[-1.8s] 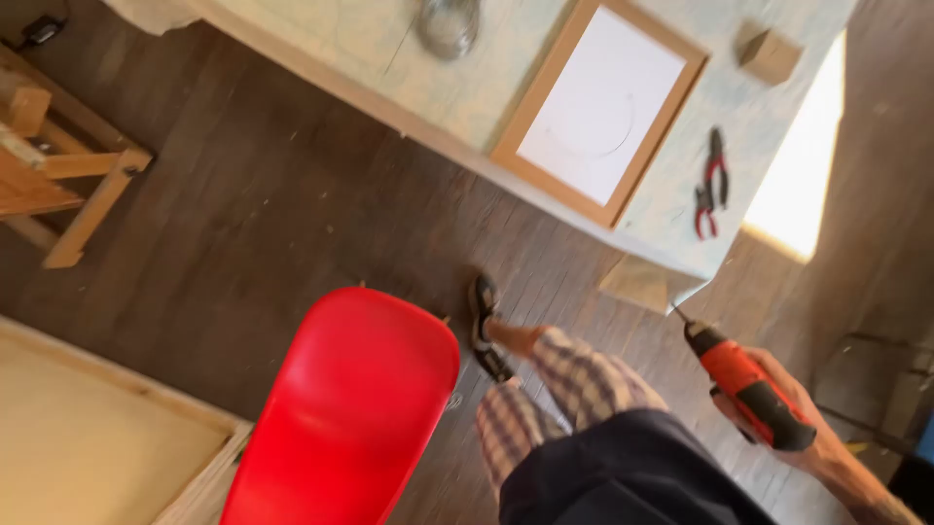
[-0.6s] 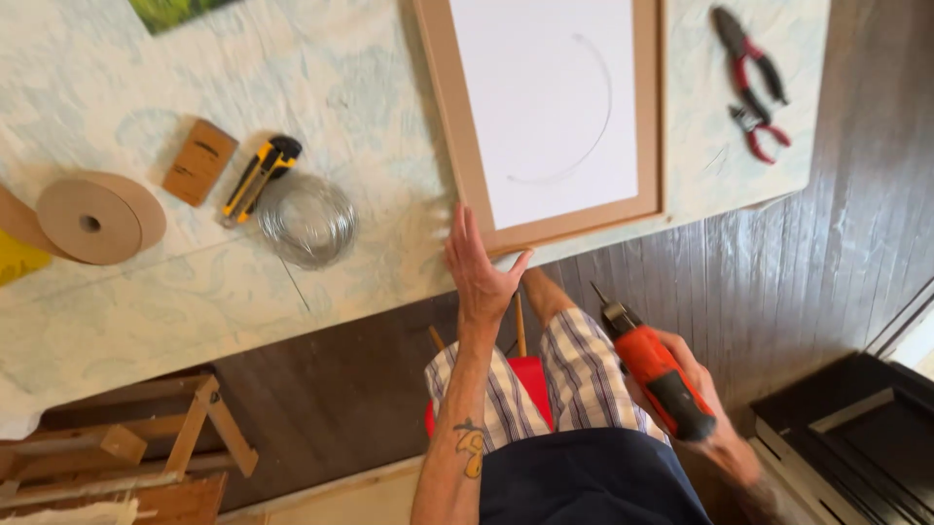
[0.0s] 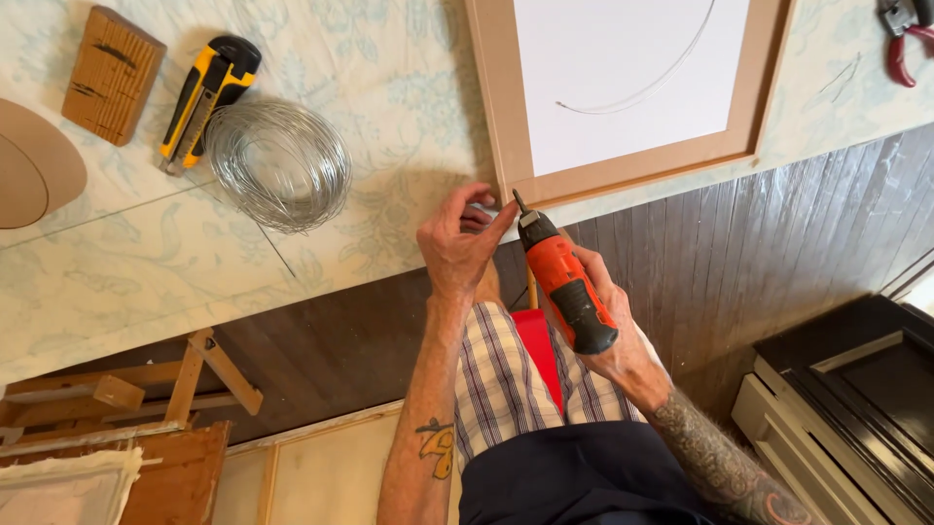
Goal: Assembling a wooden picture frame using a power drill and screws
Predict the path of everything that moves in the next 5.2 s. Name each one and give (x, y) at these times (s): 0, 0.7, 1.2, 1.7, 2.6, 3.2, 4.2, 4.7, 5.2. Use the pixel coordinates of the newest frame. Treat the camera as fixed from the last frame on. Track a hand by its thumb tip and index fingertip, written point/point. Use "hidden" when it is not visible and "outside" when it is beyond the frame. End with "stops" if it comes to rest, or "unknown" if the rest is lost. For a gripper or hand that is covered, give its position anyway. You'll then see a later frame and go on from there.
red and black cordless drill: (563, 283) (548, 271) (547, 272) (577, 225) (528, 230) (531, 224) (527, 212) (614, 292) (791, 239)
left hand: (518, 207)/(487, 190) (502, 198)/(488, 191) (502, 196)/(489, 190) (490, 221)/(476, 195) (579, 270)/(576, 289) (583, 243)/(585, 273) (565, 230)/(579, 265) (748, 368)/(713, 367) (758, 155)/(742, 164)
right hand: (549, 304)/(560, 255) (534, 292)/(544, 245) (534, 297)/(540, 248) (560, 271)/(575, 262) (565, 293)/(565, 282) (566, 292)/(562, 268) (565, 282)/(563, 262) (607, 322)/(614, 301) (770, 257)/(783, 248)

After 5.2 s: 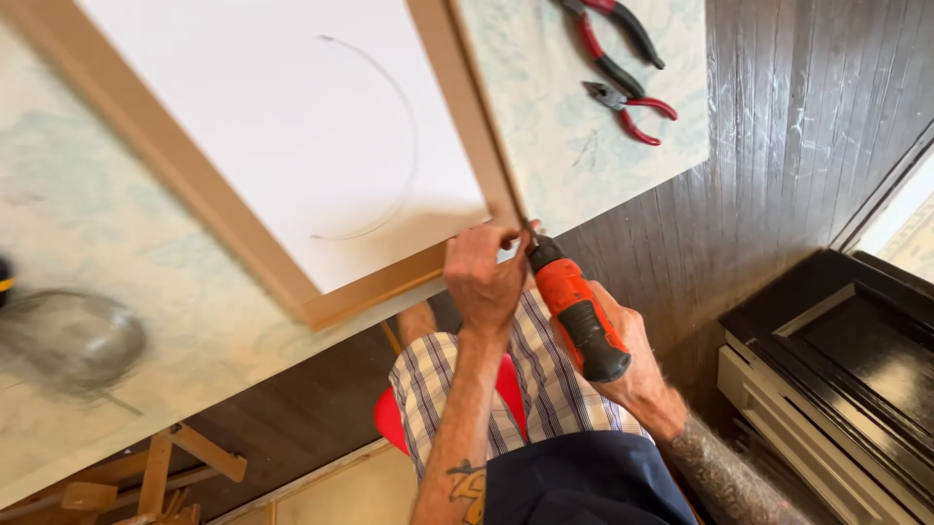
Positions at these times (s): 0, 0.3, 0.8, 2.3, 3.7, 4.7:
red and black cordless drill: (575, 306) (580, 293) (586, 284) (618, 255) (585, 283) (583, 283)
left hand: (526, 234)/(515, 245) (527, 217)/(512, 239) (525, 208)/(509, 228) (547, 281)/(530, 296) (525, 213)/(519, 205) (526, 210)/(520, 206)
right hand: (558, 328)/(570, 316) (568, 315)/(577, 296) (571, 307)/(579, 286) (590, 283)/(607, 287) (590, 304)/(583, 287) (598, 308)/(589, 295)

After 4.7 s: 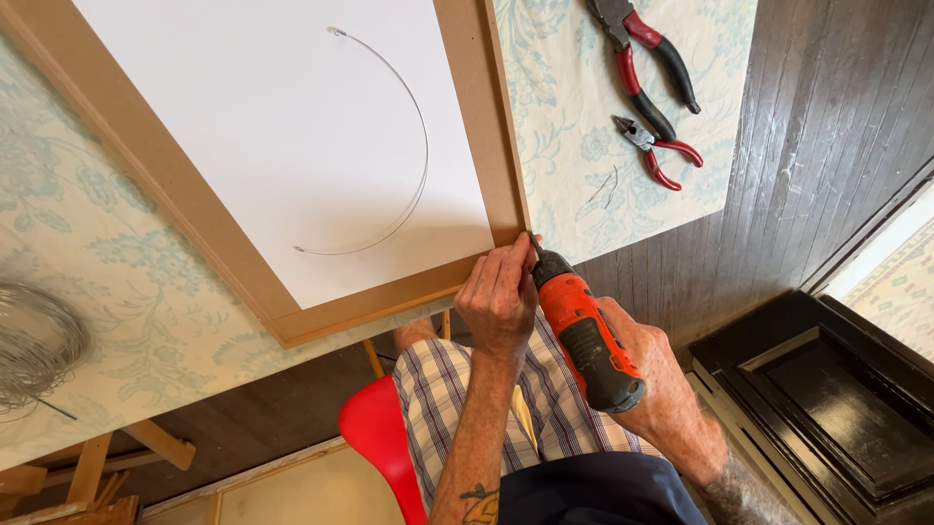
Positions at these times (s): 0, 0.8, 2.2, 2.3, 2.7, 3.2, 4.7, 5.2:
red and black cordless drill: (582, 327) (584, 323) (569, 282) (569, 285) (566, 276) (651, 342) (678, 161) (678, 161)
left hand: (533, 244)/(527, 238) (534, 247)/(528, 237) (662, 337)/(647, 362) (666, 335)/(649, 360) (651, 338)/(635, 360) (821, 468)/(789, 447) outside outside
right hand: (595, 355)/(587, 341) (603, 352)/(597, 347) (593, 335)/(600, 332) (594, 330)/(602, 325) (601, 330)/(606, 307) (640, 359)/(646, 304) outside outside

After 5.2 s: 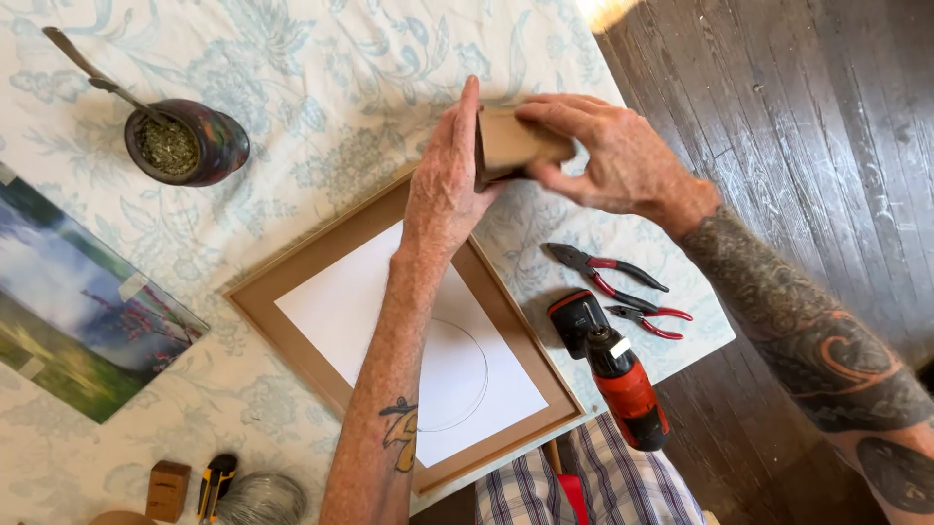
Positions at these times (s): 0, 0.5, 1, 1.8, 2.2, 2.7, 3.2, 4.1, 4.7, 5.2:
small cardboard box: (518, 143) (525, 140) (533, 139) (520, 148) (523, 138) (526, 146) (527, 144) (527, 140) (531, 139) (536, 136)
left hand: (510, 186)/(472, 87) (518, 159)/(493, 117) (478, 174)/(492, 127) (491, 200)/(492, 135) (515, 187)/(502, 155) (502, 188)/(486, 152) (501, 188)/(483, 154) (501, 186)/(484, 153) (502, 194)/(497, 133) (520, 198)/(494, 138)
right hand: (535, 165)/(524, 107) (546, 94)/(544, 80) (569, 159)/(555, 130) (542, 155)/(528, 161) (529, 172)/(525, 159) (522, 169)/(520, 161) (518, 166)/(515, 165) (532, 154)/(530, 154) (521, 142)/(528, 145) (522, 143)/(534, 143)

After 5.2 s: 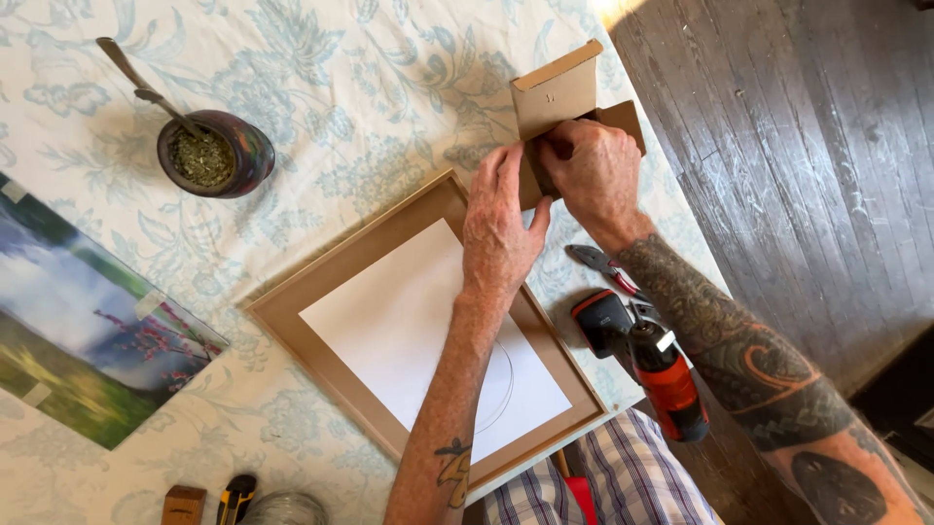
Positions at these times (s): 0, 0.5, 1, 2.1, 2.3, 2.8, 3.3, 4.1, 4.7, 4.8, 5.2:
small cardboard box: (558, 143) (575, 151) (572, 153) (587, 181) stops
short curved piece of wire: (512, 382) (512, 382) (512, 382) (512, 382) (510, 377) (505, 366) (531, 427) (526, 436) (538, 441) (541, 441) (513, 440)
small metal screw: hidden (658, 160) (633, 173) hidden hidden hidden (464, 468) (465, 472) (484, 485) (493, 476) hidden
left hand: (544, 204)/(521, 145) (557, 207)/(505, 125) (550, 185)/(513, 103) (444, 349)/(433, 337) (430, 471)/(420, 467) (469, 433)/(468, 443) (469, 460)/(460, 455) (478, 476)/(458, 468) (504, 483)/(478, 466) (503, 480)/(481, 464) (498, 487)/(494, 473)
right hand: (542, 149)/(554, 150) (647, 167)/(648, 164) (637, 169)/(635, 170) outside (510, 423)/(509, 419) (472, 424)/(477, 414) (467, 474)/(464, 460) (467, 482)/(467, 465) (483, 491)/(484, 480) (499, 490)/(493, 476) (623, 383)/(664, 338)

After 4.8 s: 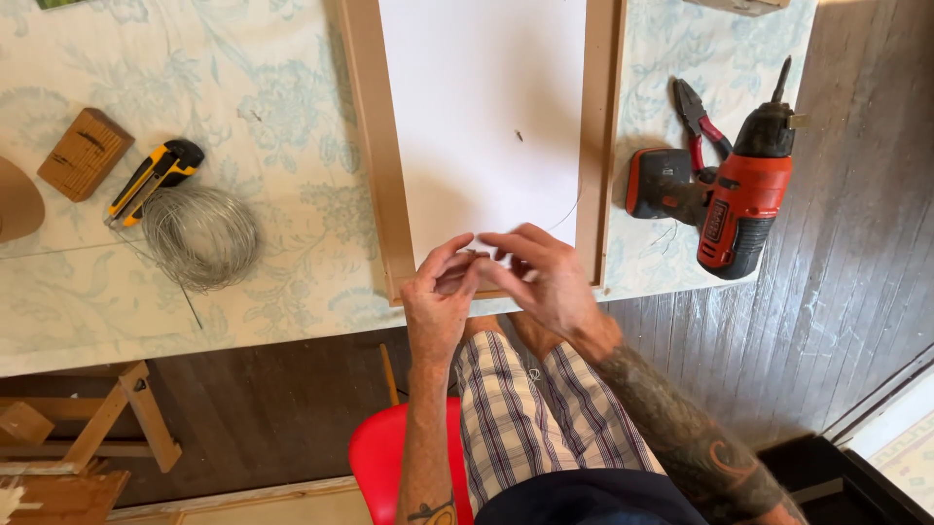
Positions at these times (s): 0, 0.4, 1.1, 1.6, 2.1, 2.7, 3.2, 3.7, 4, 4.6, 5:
red and black cordless drill: (741, 194) (741, 194) (637, 346) (474, 373) (484, 372) (482, 372) (467, 369) (455, 365) (451, 362) (417, 339) (412, 338)
short curved piece of wire: (563, 220) (534, 214) (488, 203) (492, 206) (496, 206) (477, 190) (415, 170) (401, 182) (396, 154) (402, 196) (411, 183)
small metal screw: (479, 254) hidden hidden (380, 262) (392, 266) (384, 265) (375, 264) (377, 266) (378, 266) (372, 272) (372, 271)
left hand: (488, 263)/(472, 237) (478, 267)/(480, 253) (399, 284)/(395, 271) (381, 276)/(380, 268) (387, 273)/(385, 266) (380, 269)/(385, 264) (374, 270)/(373, 262) (378, 273)/(378, 268) (378, 274)/(379, 266) (377, 273)/(354, 245) (376, 270)/(362, 247)
right hand: (485, 261)/(484, 247) (643, 238)/(712, 204) (611, 365)/(619, 307) (496, 378)/(488, 348) (472, 389)/(480, 363) (467, 385)/(475, 368) (457, 389)/(464, 368) (448, 387)/(453, 369) (446, 386)/(452, 362) (428, 370)/(432, 344) (418, 369)/(430, 341)

